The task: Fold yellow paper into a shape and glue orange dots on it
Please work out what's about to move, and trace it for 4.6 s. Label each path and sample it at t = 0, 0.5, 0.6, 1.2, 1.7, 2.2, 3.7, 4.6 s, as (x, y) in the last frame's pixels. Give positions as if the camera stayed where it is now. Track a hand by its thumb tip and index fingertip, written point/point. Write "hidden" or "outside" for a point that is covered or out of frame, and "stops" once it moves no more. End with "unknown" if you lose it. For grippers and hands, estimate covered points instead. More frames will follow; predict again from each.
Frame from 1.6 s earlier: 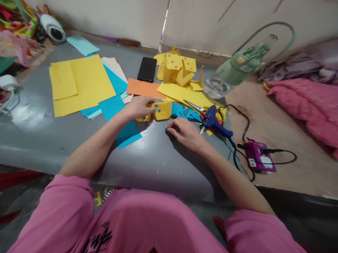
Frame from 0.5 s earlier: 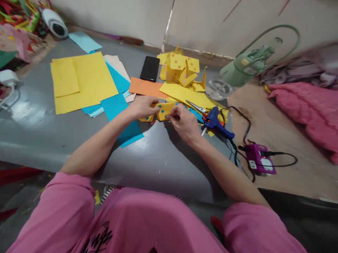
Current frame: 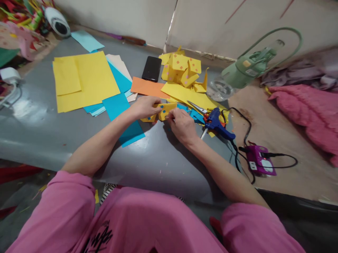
folded yellow paper shape with blue dots: (162, 112) (162, 112) (162, 112) (164, 110) (165, 111) (164, 114) (185, 67) (185, 73)
left hand: (160, 109)/(160, 110) (159, 109)/(160, 111) (159, 109)/(160, 110) (165, 109)/(164, 109) (163, 111)/(165, 108) (163, 114)/(164, 110) (172, 62)/(171, 61) (161, 77)/(159, 82)
right hand: (171, 114)/(167, 119) (169, 116)/(166, 115) (170, 116)/(168, 114) (177, 121)/(169, 111) (178, 124)/(170, 115) (176, 125)/(170, 119) (206, 102)/(195, 104) (181, 116)/(176, 118)

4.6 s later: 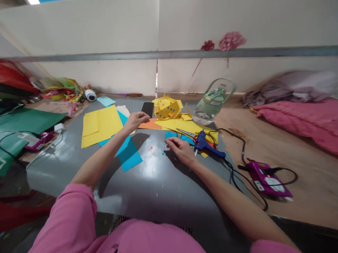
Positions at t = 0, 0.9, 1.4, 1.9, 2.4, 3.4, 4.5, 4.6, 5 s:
large yellow paper sheet: (102, 124) (102, 124) (102, 124) (102, 120) (102, 120) (103, 120) (145, 137) (145, 133) (136, 143)
left hand: (149, 116)/(149, 119) (155, 144)/(154, 146) (119, 126)/(122, 123) (116, 132)/(116, 127) (119, 130)/(115, 126) (112, 125)/(112, 127) (143, 159)/(143, 147) (132, 149)/(132, 144) (119, 145)/(131, 138)
right hand: (166, 141)/(165, 143) (186, 134)/(183, 134) (177, 141)/(177, 146) (173, 143)/(175, 149) (170, 148)/(172, 153) (166, 153)/(168, 157) (172, 145)/(169, 145) (175, 142)/(173, 141) (173, 145)/(173, 144)

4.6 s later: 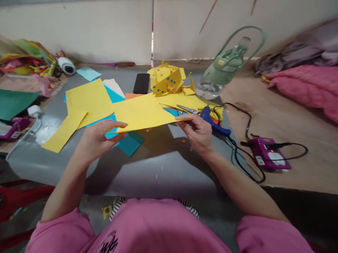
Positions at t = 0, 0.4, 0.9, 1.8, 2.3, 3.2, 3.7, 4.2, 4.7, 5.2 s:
large yellow paper sheet: (142, 112) (131, 126) (126, 117) (128, 141) (136, 135) (143, 133) stops
left hand: (126, 132)/(127, 126) (109, 130)/(123, 119) (100, 124)/(107, 113) (129, 161)/(136, 160) (135, 137)/(130, 138) (138, 130)/(134, 133) (136, 127)/(132, 130) (136, 129)/(132, 131) (136, 128)/(133, 129) (136, 128)/(141, 121)
right hand: (177, 121)/(175, 120) (175, 124)/(174, 123) (167, 132)/(164, 131) (178, 149)/(177, 150) (176, 148)/(177, 150) (175, 151)/(181, 154) (176, 150)/(181, 153) (179, 150)/(182, 153) stops

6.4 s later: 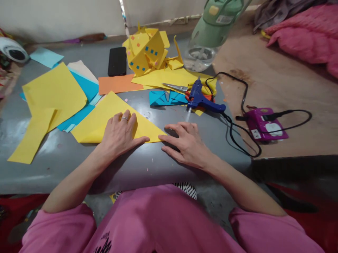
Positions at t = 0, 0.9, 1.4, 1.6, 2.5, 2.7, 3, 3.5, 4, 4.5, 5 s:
left hand: (147, 137)/(134, 118) (146, 136)/(134, 116) (152, 141)/(137, 113) (152, 141)/(137, 113) (148, 135)/(138, 113) (157, 136)/(163, 130) (163, 137)/(160, 136) (163, 136)/(160, 137) (164, 135)/(160, 137) (164, 135)/(159, 138) (163, 133)/(159, 135)
right hand: (163, 145)/(160, 138) (176, 144)/(174, 137) (176, 146)/(171, 137) (173, 152)/(167, 141) (173, 148)/(172, 139) (173, 148)/(171, 139) (173, 148)/(171, 139) (173, 150)/(169, 142) (173, 152)/(168, 142) (172, 152)/(166, 142) (171, 153)/(166, 142)

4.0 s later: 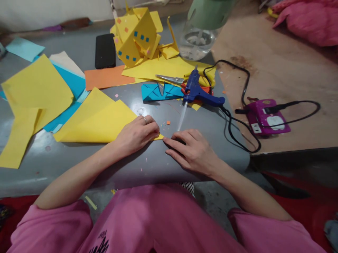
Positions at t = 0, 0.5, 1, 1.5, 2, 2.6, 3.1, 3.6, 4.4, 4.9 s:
left hand: (158, 132)/(155, 134) (158, 132)/(154, 135) (157, 130)/(154, 132) (157, 133)/(155, 131) (151, 131)/(152, 133) (164, 176)/(158, 134) (160, 181)/(156, 137) (162, 182)/(156, 136) (162, 183)/(156, 136) (157, 186)/(155, 139)

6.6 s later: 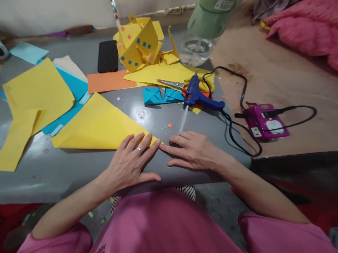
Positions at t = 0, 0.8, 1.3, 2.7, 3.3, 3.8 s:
large yellow paper sheet: (102, 126) (85, 133) (85, 134) (90, 134) (87, 128) (106, 150)
left hand: (161, 178)/(158, 140) (155, 141)/(152, 139) (149, 137)/(142, 139) (152, 141)/(149, 140) (150, 135)/(145, 133) (114, 128)/(110, 128)
right hand: (168, 165)/(160, 145) (157, 151)/(157, 141) (152, 142)/(155, 143) (160, 141)/(163, 143) (157, 135)/(162, 139) (176, 119)/(183, 118)

